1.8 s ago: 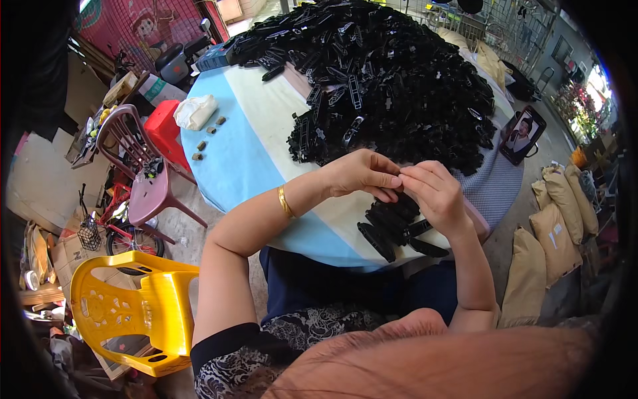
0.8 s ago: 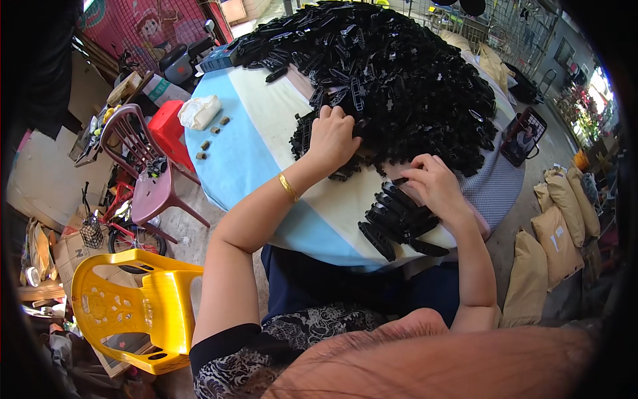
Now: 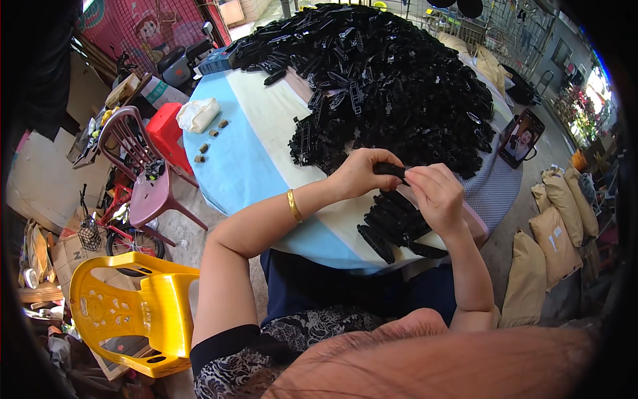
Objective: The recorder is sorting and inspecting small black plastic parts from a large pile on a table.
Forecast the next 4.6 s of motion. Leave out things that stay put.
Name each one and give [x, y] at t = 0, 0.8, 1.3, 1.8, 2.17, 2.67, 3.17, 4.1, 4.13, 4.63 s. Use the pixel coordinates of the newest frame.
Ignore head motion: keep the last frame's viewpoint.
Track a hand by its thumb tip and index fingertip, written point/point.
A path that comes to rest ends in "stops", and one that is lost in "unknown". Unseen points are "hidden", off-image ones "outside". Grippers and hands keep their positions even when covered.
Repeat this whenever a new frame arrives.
black plastic hair clip: [391, 171] [407, 180] [398, 190] stops
black plastic hair clip: hidden hidden [317, 103] [363, 124] [370, 128] [375, 131] [361, 184] [331, 219] stops
black plastic hair clip: hidden hidden hidden hidden hidden hidden hidden [351, 110] [358, 117] [366, 124]
left hand: [396, 183]/[399, 172] [388, 161]/[378, 127] [323, 129]/[313, 116] [365, 132]/[369, 119] [368, 134]/[371, 121] [372, 136]/[370, 117] [363, 197]/[366, 186] [352, 120]/[356, 108] [357, 124]/[361, 111] [370, 132]/[373, 120]
right hand: [413, 182]/[410, 174] [408, 190]/[409, 182] [392, 161]/[395, 152] [384, 125]/[390, 119] [387, 134]/[388, 128] [381, 141]/[379, 126] [379, 170]/[378, 165] [385, 130]/[386, 122] [385, 129]/[386, 121] [384, 135]/[385, 127]

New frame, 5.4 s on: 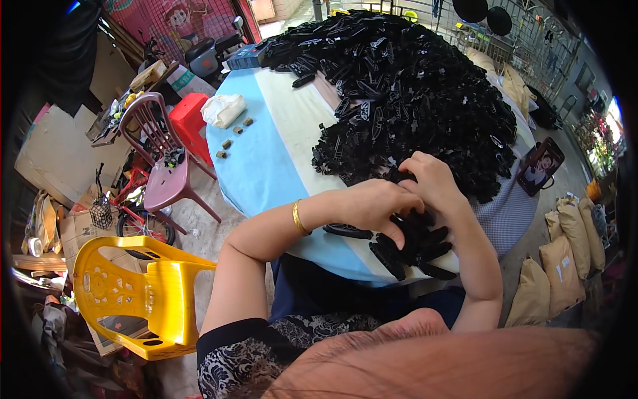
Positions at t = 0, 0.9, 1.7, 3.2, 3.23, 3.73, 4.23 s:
black plastic hair clip: [395, 216] [375, 222] stops
black plastic hair clip: hidden [347, 111] [395, 143] [389, 205] stops
black plastic hair clip: hidden hidden hidden [390, 135] [391, 137] [395, 154] [394, 154]
left hand: [403, 233]/[414, 205] [355, 126]/[353, 112] [397, 148]/[396, 136] [394, 145]/[394, 131] [396, 149]/[395, 135] [393, 134]/[399, 145] [394, 163]/[399, 159]
right hand: [405, 184]/[405, 171] [409, 154]/[411, 149] [405, 156]/[404, 149] [408, 151]/[410, 147] [409, 152]/[411, 147] [416, 152]/[414, 149] [406, 162]/[405, 151]

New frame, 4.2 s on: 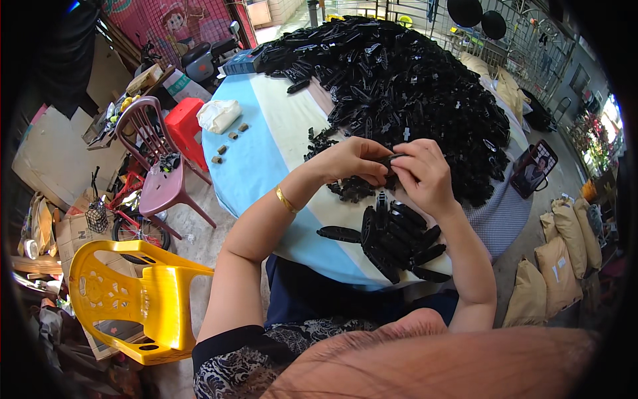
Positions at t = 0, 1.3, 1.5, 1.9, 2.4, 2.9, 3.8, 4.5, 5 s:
black plastic hair clip: hidden [358, 113] [387, 142] [390, 152] [397, 150] [382, 166] [395, 163] hidden hidden
left hand: [386, 168]/[392, 164] [362, 125]/[357, 110] [384, 147]/[380, 132] [394, 161]/[397, 151] [389, 143]/[393, 146] [387, 145]/[390, 160] [386, 177]/[396, 160] [357, 129]/[349, 124] [367, 124]/[367, 114]
right hand: [398, 167]/[398, 156] [395, 169]/[404, 164] [405, 157]/[414, 151] [411, 158]/[410, 154] [408, 157]/[409, 152] [401, 167]/[398, 165] [402, 166]/[400, 158] [407, 188]/[408, 182] [393, 185]/[405, 177]

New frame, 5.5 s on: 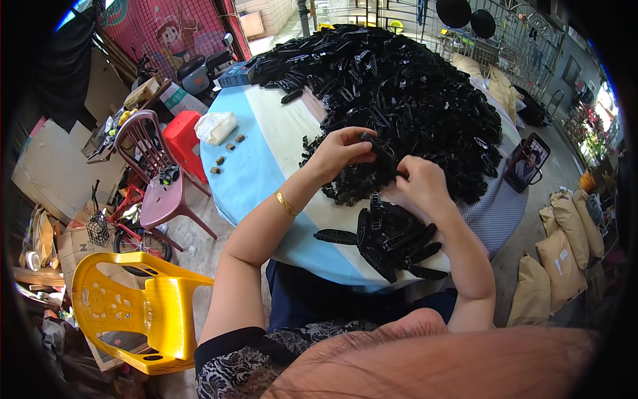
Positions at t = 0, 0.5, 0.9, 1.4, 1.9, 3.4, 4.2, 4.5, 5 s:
black plastic hair clip: [375, 143] [384, 153] [377, 154] [382, 159] hidden hidden hidden hidden hidden
black plastic hair clip: hidden hidden hidden hidden hidden [384, 145] [390, 162] [396, 179] [396, 208]
left hand: [369, 144]/[374, 135] [380, 158]/[385, 148] [381, 160]/[381, 146] [388, 172]/[390, 155] [386, 152]/[393, 141] [380, 145]/[390, 145] [384, 175]/[391, 158] [388, 195]/[399, 179] [378, 131]/[359, 129]
right hand: [400, 177]/[402, 170] [399, 160]/[400, 154] [394, 167]/[395, 158] [398, 163]/[393, 149] [398, 184]/[405, 180] [408, 153]/[408, 149] [392, 172]/[393, 153] [403, 165]/[401, 162] [400, 186]/[404, 184]

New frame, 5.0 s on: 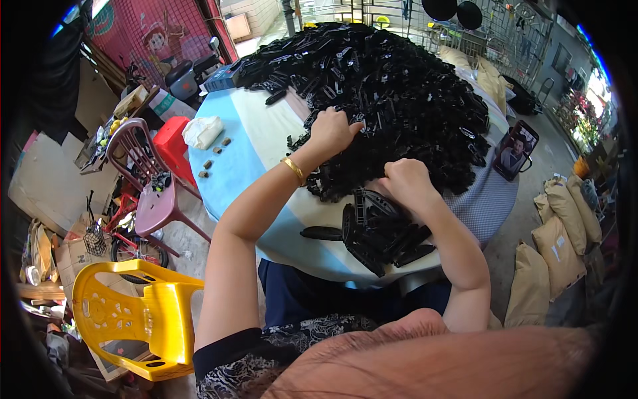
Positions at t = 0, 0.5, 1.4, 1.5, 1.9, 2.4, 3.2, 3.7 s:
black plastic hair clip: hidden [353, 122] [380, 153] [381, 154] [379, 157] [372, 142] [393, 237] hidden
left hand: [363, 127]/[344, 126] [358, 129]/[353, 119] [369, 145]/[376, 147] [372, 148]/[378, 148] [372, 147]/[371, 147] [375, 153]/[376, 138] [359, 141]/[349, 131] [352, 129]/[363, 133]
right hand: [387, 180]/[391, 178] [397, 173]/[396, 170] [384, 153]/[387, 143] [385, 154]/[388, 147] [388, 154]/[389, 154] [377, 161]/[377, 149] [394, 175]/[396, 171] [395, 148]/[394, 142]

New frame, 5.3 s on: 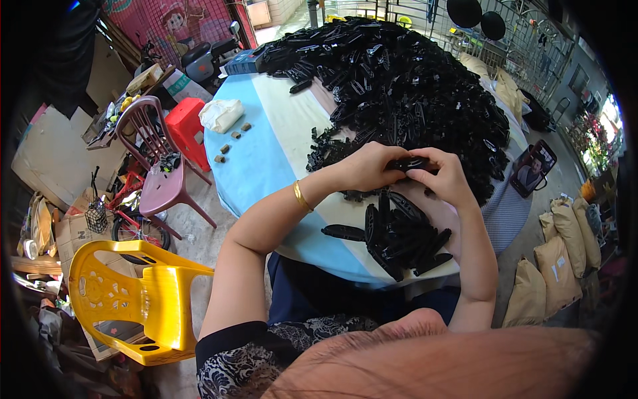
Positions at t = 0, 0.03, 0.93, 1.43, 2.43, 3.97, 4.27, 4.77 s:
black plastic hair clip: hidden hidden hidden [394, 147] [396, 149] [420, 212] [412, 217] [412, 217]
left hand: [400, 175]/[408, 160] [400, 176]/[409, 160] [399, 132]/[375, 131] [395, 157]/[395, 141] [389, 133]/[404, 142] [407, 224]/[424, 203] [368, 134]/[358, 125] [360, 126]/[357, 107]
right hand: [407, 171]/[407, 151] [409, 171]/[408, 151] [429, 176]/[428, 173] [422, 151]/[420, 140] [415, 155]/[414, 144] [421, 160]/[420, 149] [408, 176]/[411, 170] [414, 170]/[416, 165]

